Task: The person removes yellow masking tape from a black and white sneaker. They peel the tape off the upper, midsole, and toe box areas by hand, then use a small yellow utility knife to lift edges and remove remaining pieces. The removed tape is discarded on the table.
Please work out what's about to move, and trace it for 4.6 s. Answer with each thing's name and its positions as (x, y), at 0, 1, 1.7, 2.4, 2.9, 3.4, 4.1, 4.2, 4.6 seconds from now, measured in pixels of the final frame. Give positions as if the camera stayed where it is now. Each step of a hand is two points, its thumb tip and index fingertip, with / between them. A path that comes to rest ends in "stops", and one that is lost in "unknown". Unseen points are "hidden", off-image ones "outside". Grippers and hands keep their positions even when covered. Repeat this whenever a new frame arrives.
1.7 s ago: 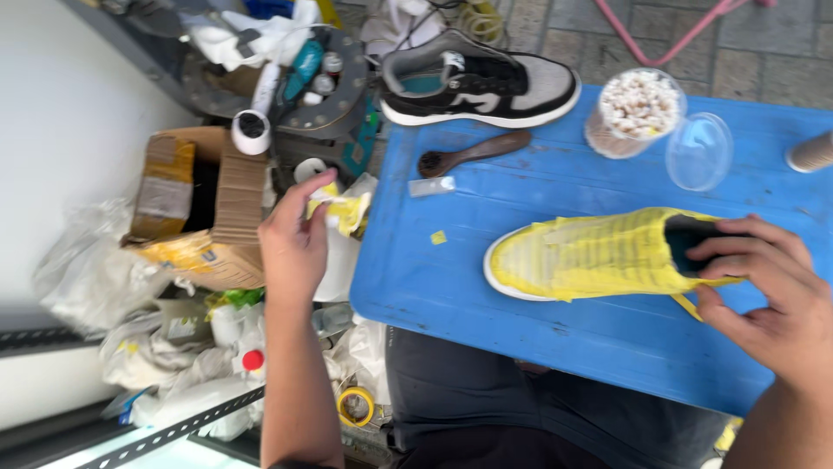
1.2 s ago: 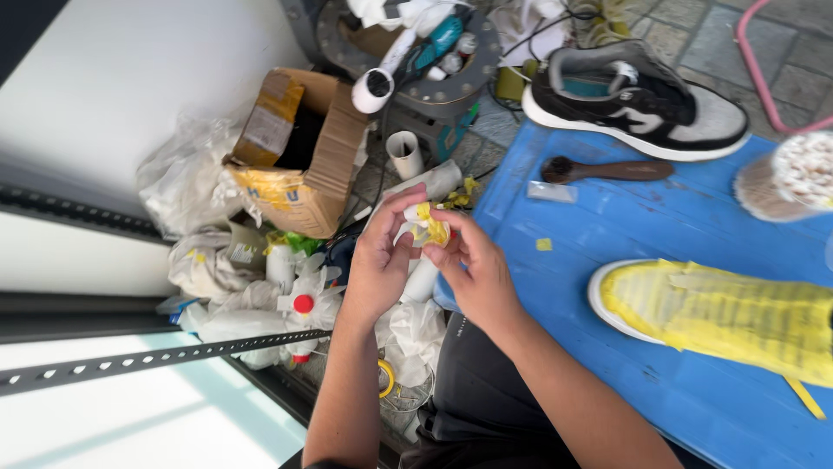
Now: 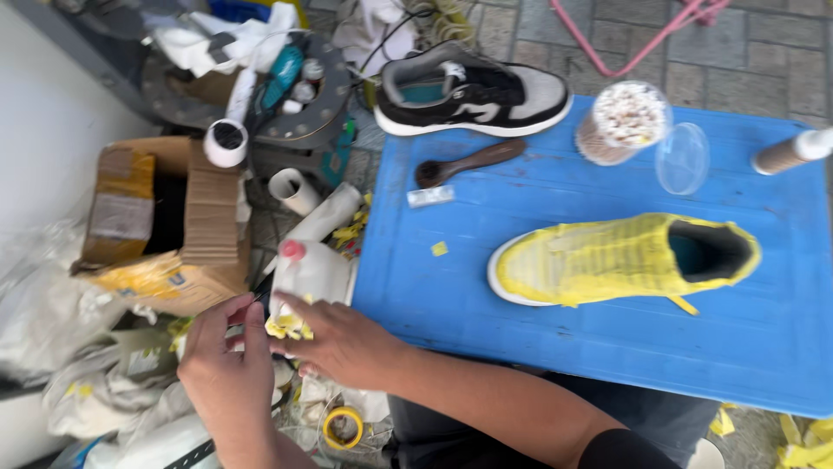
black and gray sneaker with taped sole edge: (622, 261) (605, 248) (611, 258) (589, 265) (592, 275) (595, 277) (594, 279) (589, 279) (587, 277)
crumpled yellow and white tape wad: (288, 322) (362, 364) hidden hidden hidden hidden hidden hidden hidden
large sheet of yellow masking tape: (618, 258) (608, 245) (619, 252) (614, 262) (614, 272) (617, 282) (629, 268) (627, 267) (626, 262)
left hand: (258, 305)/(249, 295) (559, 287)/(569, 270) (566, 296)/(583, 266) (589, 283)/(603, 263) (599, 292)/(594, 273) (597, 316)/(599, 283) (615, 264)/(631, 255) (617, 261)/(632, 246) (638, 302)/(645, 245)
right hand: (299, 374)/(276, 344) (653, 290)/(664, 263) (631, 303)/(651, 258) (632, 298)/(636, 260) (581, 316)/(627, 250) (584, 316)/(624, 252) (627, 280)/(643, 279) (632, 276)/(649, 273) (646, 254)/(652, 252)

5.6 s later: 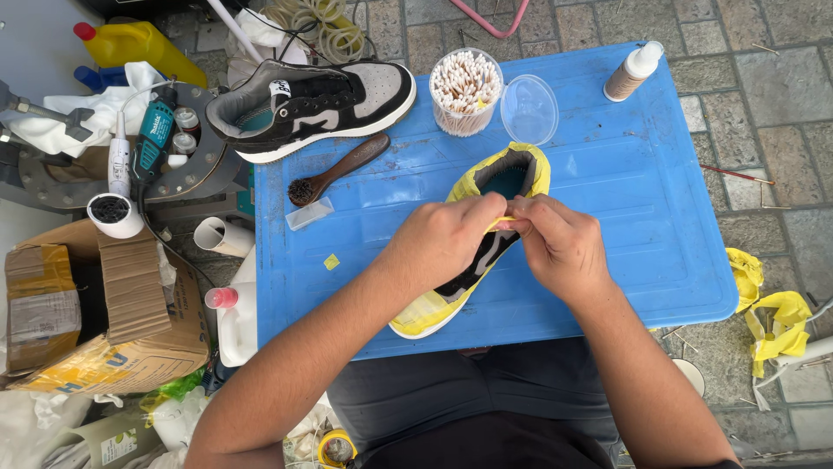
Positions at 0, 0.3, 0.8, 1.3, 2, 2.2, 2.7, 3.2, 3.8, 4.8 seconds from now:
black and gray sneaker with taped sole edge: (474, 248) (468, 248) (470, 245) (463, 241) (462, 244) (452, 244) (468, 258) (492, 262) (530, 259) (516, 246)
large sheet of yellow masking tape: (502, 223) (487, 221) (500, 222) (489, 196) (492, 209) (480, 201) (487, 199) (482, 200) (481, 221) (468, 228)
left hand: (490, 223)/(490, 215) (503, 243)/(492, 197) (480, 223)/(486, 216) (498, 193)/(490, 174) (505, 231)/(490, 208) (499, 209)/(484, 194) (501, 208)/(492, 186) (491, 197)/(485, 174) (504, 233)/(471, 175) (453, 253)/(441, 246)
right hand: (522, 215)/(516, 207) (510, 213)/(514, 203) (512, 215)/(516, 212) (521, 187)/(521, 184) (513, 224)/(515, 185) (511, 210)/(511, 196) (518, 220)/(536, 211) (528, 248)/(527, 224) (547, 224)/(551, 200) (535, 277)/(533, 258)

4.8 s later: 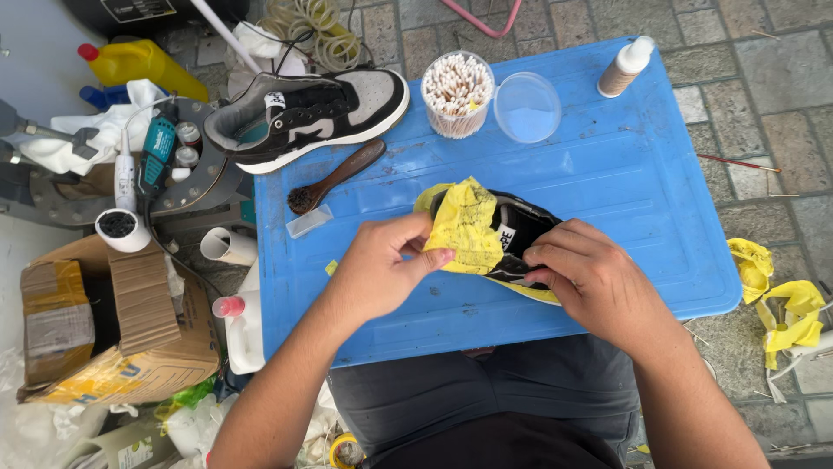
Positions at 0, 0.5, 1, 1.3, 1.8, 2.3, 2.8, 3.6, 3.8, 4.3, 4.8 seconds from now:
black and gray sneaker with taped sole edge: (514, 245) (526, 255) (510, 260) (506, 258) (488, 268) (504, 262) (494, 257) (498, 252) (499, 252) (495, 256) (487, 251)
large sheet of yellow masking tape: (465, 228) (374, 219) (329, 235) (336, 243) (350, 233) (424, 240) (414, 257) (402, 239) (404, 252) (412, 245) (225, 229)
left hand: (451, 254)/(439, 247) (339, 218)/(322, 219) (287, 222)/(263, 232) (284, 255)/(264, 228) (307, 273)/(323, 254) (425, 307)/(398, 284) (363, 291)/(340, 288) (373, 251)/(364, 234) (401, 308)/(404, 255) (399, 225)/(402, 221) (198, 225)/(197, 213)
right hand: (534, 275)/(531, 256) (542, 289)/(539, 268) (550, 295)/(542, 276) (537, 300)/(528, 271) (429, 321)/(429, 285) (430, 300)/(426, 263) (441, 313)/(432, 289) (450, 318)/(442, 291) (442, 322)/(434, 283) (424, 322)/(437, 304) (491, 321)/(488, 278)

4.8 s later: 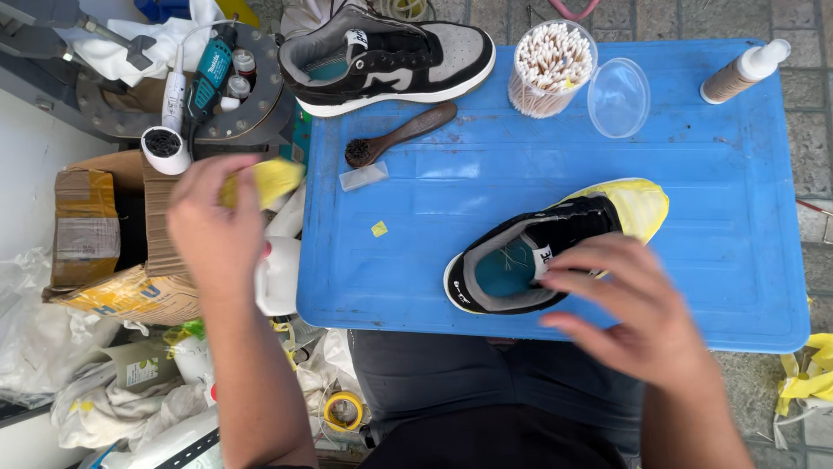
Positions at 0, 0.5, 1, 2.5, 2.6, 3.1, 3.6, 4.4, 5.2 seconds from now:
black and gray sneaker with taped sole edge: (556, 248) (556, 248) (556, 248) (541, 244) (545, 245) (551, 264) (556, 257) (514, 260) (512, 258)
large sheet of yellow masking tape: (267, 181) (246, 283) (331, 359) stops
long yellow masking tape strip: hidden hidden hidden (624, 219) (628, 210) (810, 217) (802, 265) (806, 285) hidden
left hand: (248, 173)/(249, 160) (223, 267)/(240, 247) (480, 340)/(484, 315) (512, 292)/(510, 269) (512, 293)/(511, 267) (495, 295)/(512, 276) (576, 331)/(588, 316) (571, 297)/(570, 287) (582, 290)/(582, 279)
right hand: (544, 320)/(551, 276) (633, 269)/(638, 245) (649, 259)/(652, 240) (659, 229)/(666, 225) (678, 209)/(684, 205) (777, 186)/(782, 186) (827, 252)/outside (811, 297)/(824, 282) (645, 280)/(658, 266)

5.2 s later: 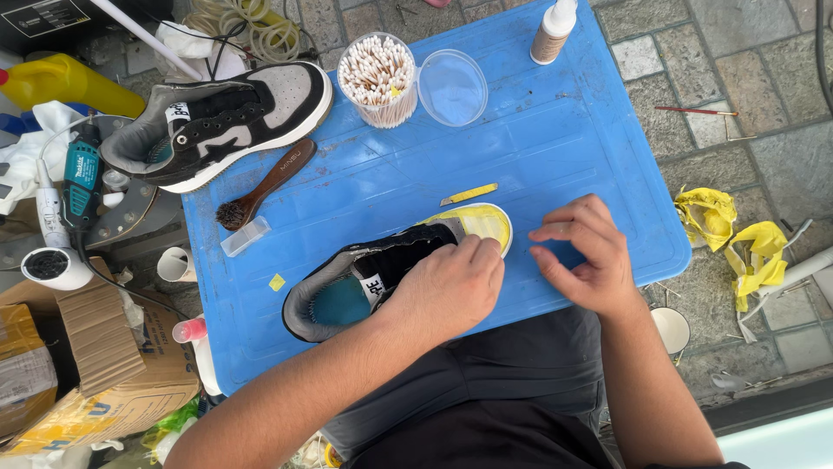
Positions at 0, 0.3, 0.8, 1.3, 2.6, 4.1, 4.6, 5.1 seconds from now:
black and gray sneaker with taped sole edge: (397, 271) (397, 271) (391, 272) (393, 272) (381, 280) (375, 242) stops
small yellow masking tape piece: (474, 228) (485, 230) (494, 220) (767, 178) hidden hidden hidden hidden
small yellow utility knife: (470, 194) (470, 194) (470, 194) (470, 194) (512, 175) hidden hidden (500, 254)
left hand: (480, 278)/(476, 268) (482, 245)/(469, 228) (488, 242)/(475, 224) (471, 254)/(480, 223) (422, 310)/(400, 288) (396, 259)/(386, 228) (396, 260)/(385, 230) (396, 269)/(387, 242)
right hand: (535, 251)/(538, 236) (524, 263)/(526, 243) (490, 218)/(483, 204) (715, 188)/(724, 163) (527, 197)/(514, 164) (502, 251)/(487, 234) (499, 246)/(485, 235) (504, 262)/(486, 233)

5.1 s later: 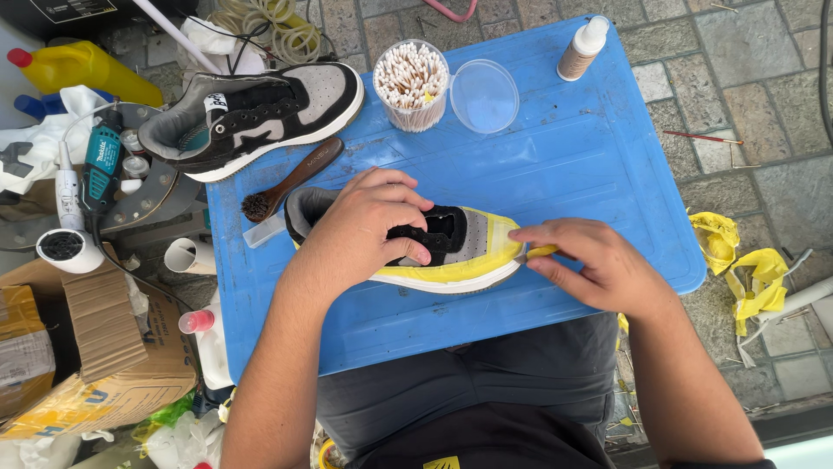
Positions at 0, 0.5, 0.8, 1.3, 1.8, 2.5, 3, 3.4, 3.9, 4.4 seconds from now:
black and gray sneaker with taped sole edge: (409, 242) (407, 244) (406, 244) (409, 251) (410, 250) (422, 202) (417, 200) (425, 232) (432, 248) (418, 254)
small yellow masking tape piece: (500, 234) (496, 238) (489, 240) (511, 198) (777, 171) (753, 235) (744, 237) hidden hidden hidden
small yellow utility knife: (539, 251) (548, 229) (552, 216) (560, 197) hidden hidden hidden hidden (607, 176) (579, 172)
left hand: (428, 263)/(419, 237) (429, 265)/(418, 239) (429, 269)/(420, 241) (437, 288)/(426, 264) (403, 295)/(380, 262) (391, 197)/(348, 211) (382, 183)/(359, 199) (406, 288)/(392, 271) (405, 224)/(414, 207) (416, 275)/(411, 280)
right hand: (534, 263)/(519, 234) (519, 262)/(504, 247) (511, 249)/(499, 234) (546, 189)/(540, 180) (793, 195)/(784, 194) (762, 238)/(764, 235) (748, 242)/(761, 256) (751, 247)/(778, 233) (615, 183)/(626, 174) (562, 214)/(567, 206)

